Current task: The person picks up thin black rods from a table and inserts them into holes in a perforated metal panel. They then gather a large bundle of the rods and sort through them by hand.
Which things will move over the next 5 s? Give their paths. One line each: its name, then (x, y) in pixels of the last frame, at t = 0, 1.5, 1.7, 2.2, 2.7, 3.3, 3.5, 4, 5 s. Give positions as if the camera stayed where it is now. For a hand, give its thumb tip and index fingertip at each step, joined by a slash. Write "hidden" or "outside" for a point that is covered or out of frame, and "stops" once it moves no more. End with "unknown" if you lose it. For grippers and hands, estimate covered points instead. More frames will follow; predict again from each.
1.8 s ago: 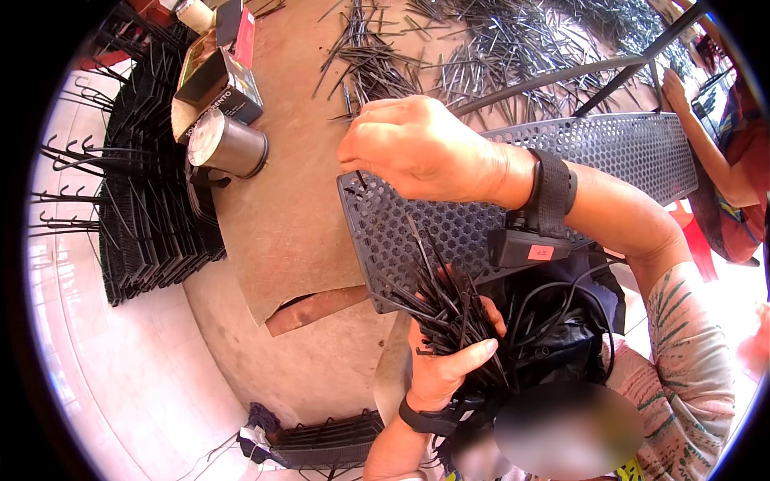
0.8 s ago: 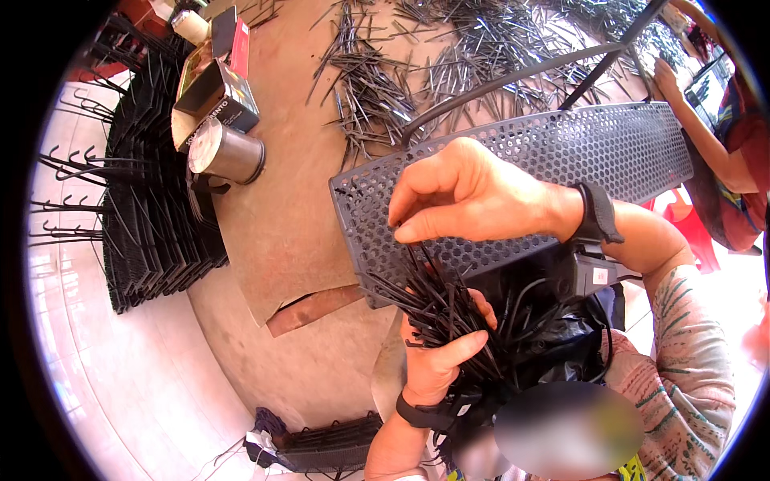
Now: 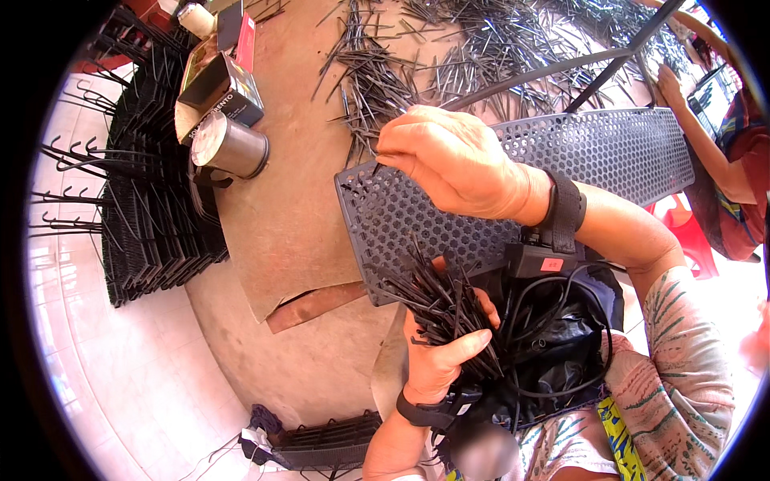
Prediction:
bundle of thin black rods: (449, 310) (451, 310) (448, 307) (451, 307) (465, 304) (481, 295) (465, 298) (456, 310) (458, 311)
thin black rod: hidden hidden hidden hidden hidden (460, 125) (458, 118) (406, 159) hidden
left hand: (489, 336)/(477, 298) (490, 336)/(472, 288) (489, 334)/(471, 287) (487, 333)/(465, 278) (497, 328)/(482, 279) (521, 318)/(464, 240) (504, 322)/(457, 249) (492, 333)/(484, 297) (500, 333)/(459, 260)
right hand: (398, 160)/(395, 144) (380, 174)/(376, 166) (380, 174)/(377, 169) (393, 183)/(375, 172) (420, 226)/(419, 218) (465, 83)/(468, 81) (466, 87)/(467, 78) (416, 141)/(407, 129) (468, 158)/(468, 154)

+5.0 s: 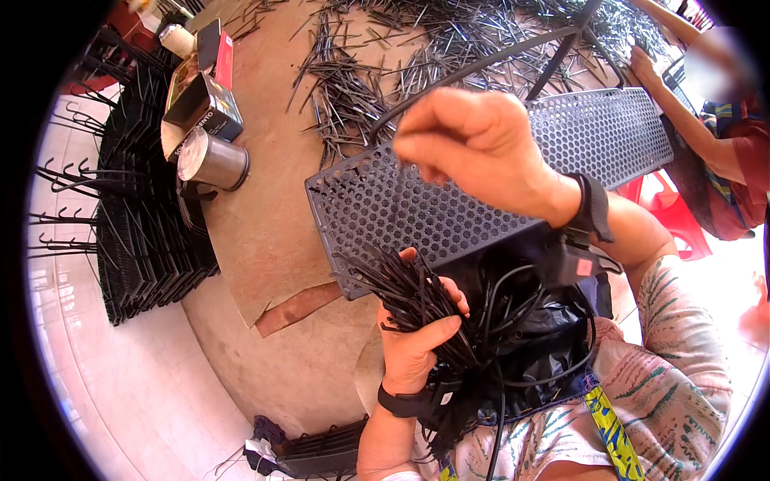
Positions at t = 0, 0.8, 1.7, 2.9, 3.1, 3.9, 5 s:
bundle of thin black rods: (417, 301) (423, 290) (405, 308) (404, 314) (408, 311) (426, 314) (420, 326)
thin black rod: (398, 200) (374, 155) hidden hidden hidden hidden hidden
left hand: (460, 320)/(418, 252) (459, 308)/(421, 249) (432, 325)/(389, 253) (414, 316)/(376, 259) (417, 315)/(379, 254) (436, 321)/(402, 264) (442, 341)/(411, 273)
right hand: (402, 153)/(402, 150) (379, 142)/(373, 135) (517, 291)/(507, 281) (515, 297)/(508, 292) (524, 299)/(510, 293) (490, 280)/(482, 264) (485, 272)/(480, 255)

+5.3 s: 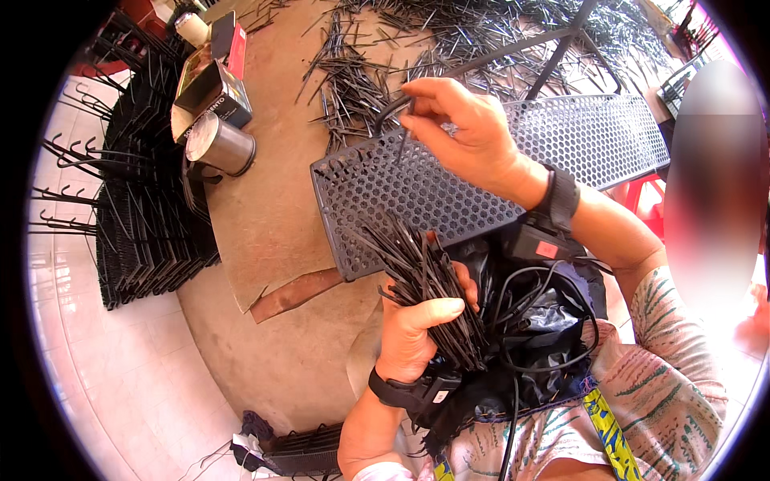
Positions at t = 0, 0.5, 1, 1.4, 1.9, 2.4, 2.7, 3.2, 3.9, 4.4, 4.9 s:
bundle of thin black rods: (431, 292) (423, 275) (428, 280) (432, 287) (425, 290) (423, 289) (426, 283) (430, 282) stops
thin black rod: (404, 136) (380, 148) hidden hidden hidden hidden hidden hidden hidden hidden hidden
thin black rod: hidden hidden hidden (395, 230) (352, 154) (318, 170) hidden hidden hidden hidden hidden
thin black rod: hidden hidden hidden hidden hidden hidden hidden (383, 231) (318, 170) hidden hidden
left hand: (457, 307)/(435, 237) (452, 299)/(438, 240) (459, 301)/(442, 240) (463, 309)/(444, 245) (459, 313)/(441, 256) (454, 313)/(443, 258) (457, 307)/(444, 254) (462, 302)/(454, 253) (458, 310)/(442, 252) stops
right hand: (411, 120)/(408, 86) (386, 140)/(365, 115) (399, 158)/(383, 142) (401, 216)/(396, 208) (359, 109)/(357, 102) (320, 152)/(314, 143) (339, 169)/(331, 165) (362, 207)/(373, 207) (320, 154)/(311, 142) (336, 193)/(335, 174) (365, 189)/(369, 191)

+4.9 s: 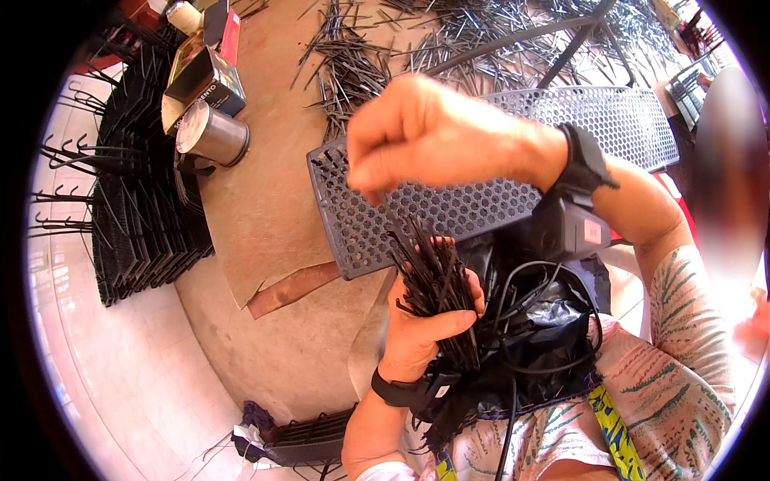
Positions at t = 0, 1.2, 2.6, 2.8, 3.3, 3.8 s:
bundle of thin black rods: (438, 292) (440, 289) (416, 296) (414, 297) (416, 292) (424, 291)
thin black rod: hidden hidden (339, 143) (325, 160) hidden hidden
left hand: (476, 318)/(450, 246) (475, 312)/(451, 242) (444, 321)/(422, 241) (443, 319)/(425, 246) (446, 315)/(427, 244) (459, 315)/(434, 242)
right hand: (366, 186)/(370, 187) (385, 182)/(380, 155) (351, 121)/(354, 108) (337, 152)/(333, 140) (344, 191)/(350, 175) (390, 146)/(399, 150)

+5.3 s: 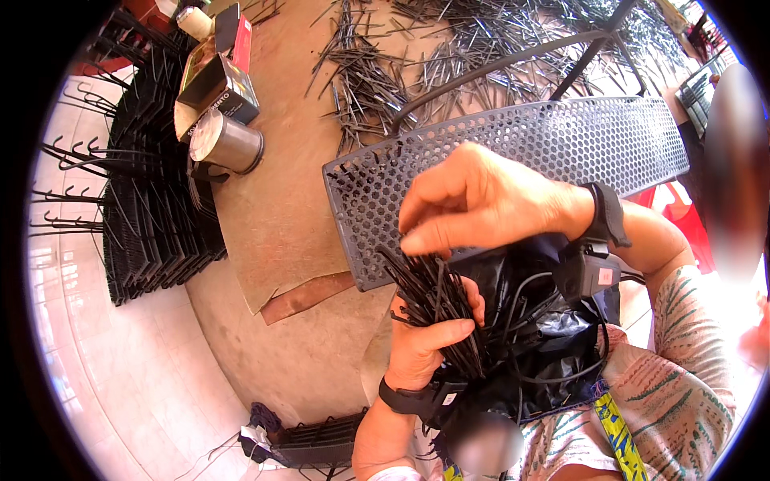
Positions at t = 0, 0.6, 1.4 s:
thin black rod: (413, 265) (417, 220) (341, 175)
right hand: (413, 238)/(413, 230) (416, 176)/(422, 179) (375, 178)/(369, 172)

